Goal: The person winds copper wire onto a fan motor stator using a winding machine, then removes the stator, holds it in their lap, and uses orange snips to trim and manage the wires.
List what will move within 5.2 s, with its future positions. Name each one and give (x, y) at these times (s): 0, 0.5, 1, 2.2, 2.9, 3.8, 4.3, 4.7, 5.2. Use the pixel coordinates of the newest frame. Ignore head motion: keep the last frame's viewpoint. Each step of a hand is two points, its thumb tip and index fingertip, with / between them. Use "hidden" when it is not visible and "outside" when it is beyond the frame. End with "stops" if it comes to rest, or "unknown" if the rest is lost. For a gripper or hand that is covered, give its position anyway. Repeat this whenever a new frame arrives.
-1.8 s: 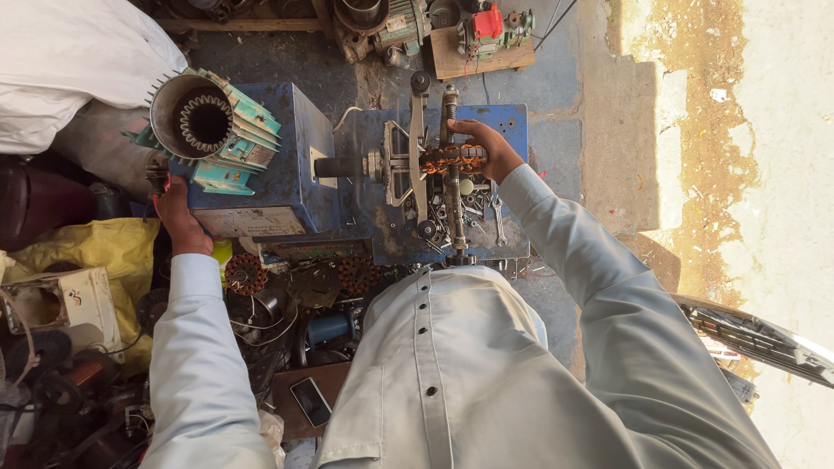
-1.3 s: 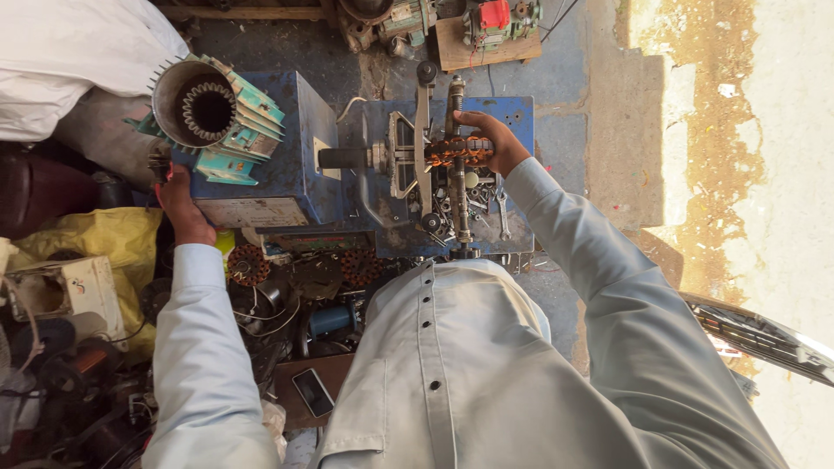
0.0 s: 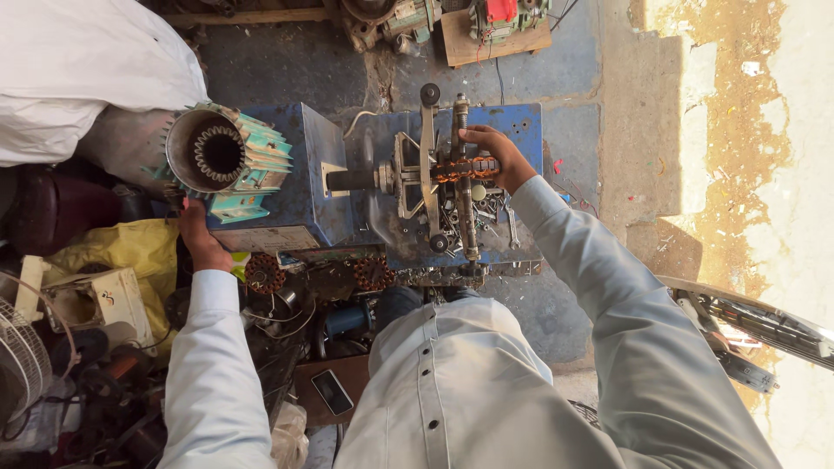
left hand: (196, 205)/(197, 191) (200, 202)/(202, 198) (204, 189)/(216, 189) (187, 188)/(198, 201) (179, 200)/(181, 189) (182, 202)/(172, 186) (181, 202)/(183, 188) (184, 201)/(179, 190) (185, 198)/(188, 196)
right hand: (463, 131)/(460, 129) (467, 127)/(462, 129) (471, 131)/(474, 133) (457, 127)/(454, 132) (454, 130)/(454, 140) (456, 130)/(460, 141) (455, 127)/(456, 136) (456, 128)/(456, 136) (485, 115)/(486, 118)

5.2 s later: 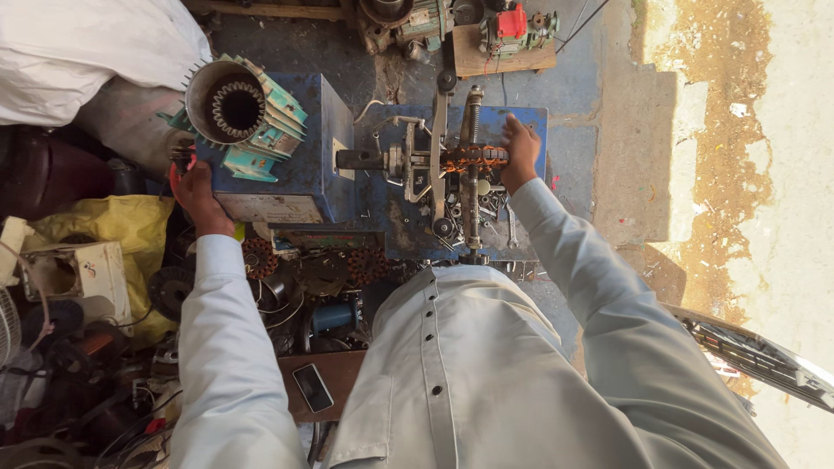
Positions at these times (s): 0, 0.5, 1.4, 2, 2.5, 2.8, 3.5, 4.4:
left hand: (201, 167)/(204, 166) (202, 180)/(193, 179) (477, 210)/(470, 207) (478, 139)/(471, 129) (469, 125)/(471, 111) (468, 99)/(461, 104) (468, 90)/(463, 95) (475, 94)/(468, 90)
right hand: (502, 116)/(501, 121) (463, 182)/(489, 155) (493, 177)/(497, 164) (467, 184)/(477, 163) (507, 146)/(518, 138) (506, 144)/(501, 143) (492, 160)/(514, 154) (482, 156)/(475, 156)

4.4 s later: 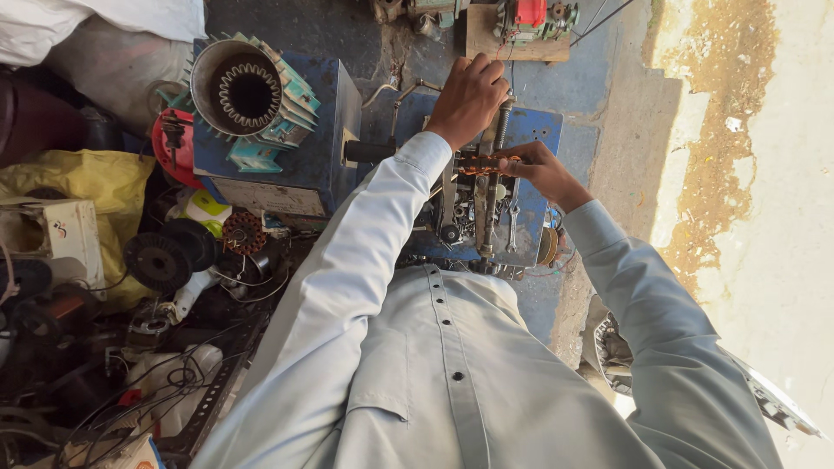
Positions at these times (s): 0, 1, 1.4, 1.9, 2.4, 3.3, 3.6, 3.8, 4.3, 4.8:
left hand: (504, 100)/(498, 95) (356, 234)/(355, 207) (154, 149)/(176, 132) (212, 224)/(174, 236) (338, 249)/(370, 250) (376, 227)/(375, 221) (302, 223)/(310, 230) (194, 206)/(201, 177) (195, 139)/(196, 126) (190, 143)/(193, 127)
right hand: (501, 165)/(493, 162) (545, 111)/(518, 127) (534, 111)/(502, 129) (530, 113)/(507, 129) (530, 111)/(505, 126) (517, 109)/(495, 124) (509, 112)/(494, 122) (504, 114)/(491, 123) (486, 133)/(482, 122) (478, 165)/(472, 135)

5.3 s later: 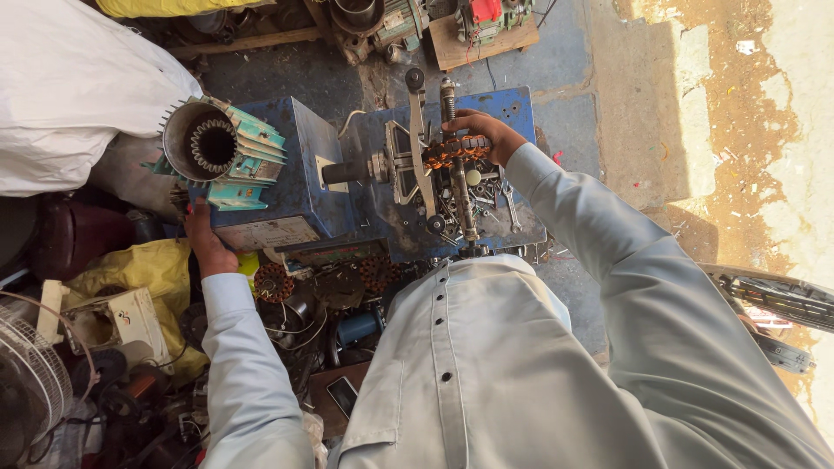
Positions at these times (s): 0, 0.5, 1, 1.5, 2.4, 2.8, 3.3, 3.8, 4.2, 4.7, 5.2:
left hand: (198, 203)/(201, 196) (202, 203)/(203, 193) (203, 203)/(204, 194) (201, 201)/(196, 197) (201, 204)/(199, 198) (202, 205)/(200, 199) (202, 204)/(196, 199) (203, 204)/(205, 196) (203, 203)/(203, 196) (206, 213)/(198, 203) (178, 250)/(191, 235)
right hand: (460, 153)/(447, 128) (452, 128)/(453, 116) (453, 129)/(453, 119) (456, 127)/(449, 118) (454, 127)/(454, 116) (453, 126)/(453, 116) (453, 127)/(452, 116) (451, 128)/(453, 116) (451, 128)/(454, 117) (456, 134)/(456, 123) (449, 125)/(452, 108)

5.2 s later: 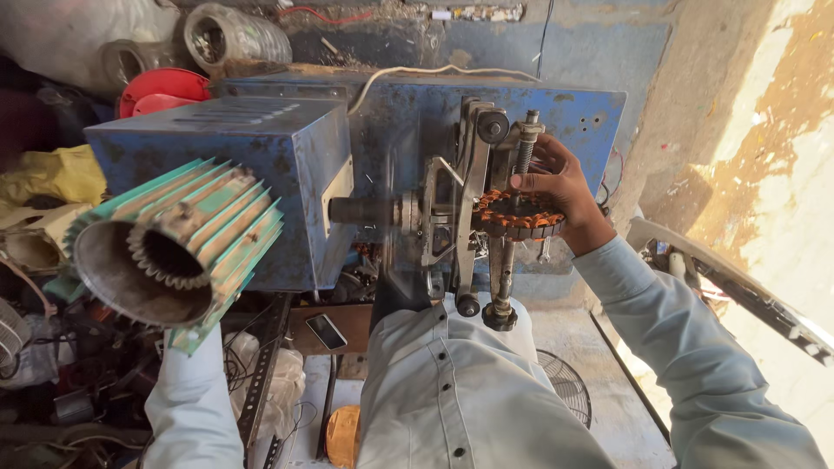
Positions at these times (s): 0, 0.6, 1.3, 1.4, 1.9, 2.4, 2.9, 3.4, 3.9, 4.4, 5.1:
copper-wound fan stator: (519, 214) (515, 223) (500, 210) (498, 202) (502, 211) stops
left hand: (129, 256)/(142, 228) (174, 244)/(167, 222) (159, 248)/(155, 222) (162, 251)/(147, 225) (157, 241)/(150, 223) (160, 240)/(144, 218) (161, 240)/(147, 216) (158, 235)/(151, 219) (157, 236)/(148, 217) (160, 248)/(169, 233) (157, 246)/(160, 225)
right hand: (516, 182)/(518, 139) (517, 192)/(516, 154) (500, 201)/(494, 168) (504, 184)/(501, 153) (505, 192)/(501, 160) (505, 187)/(500, 156) (507, 188)/(503, 156) stops

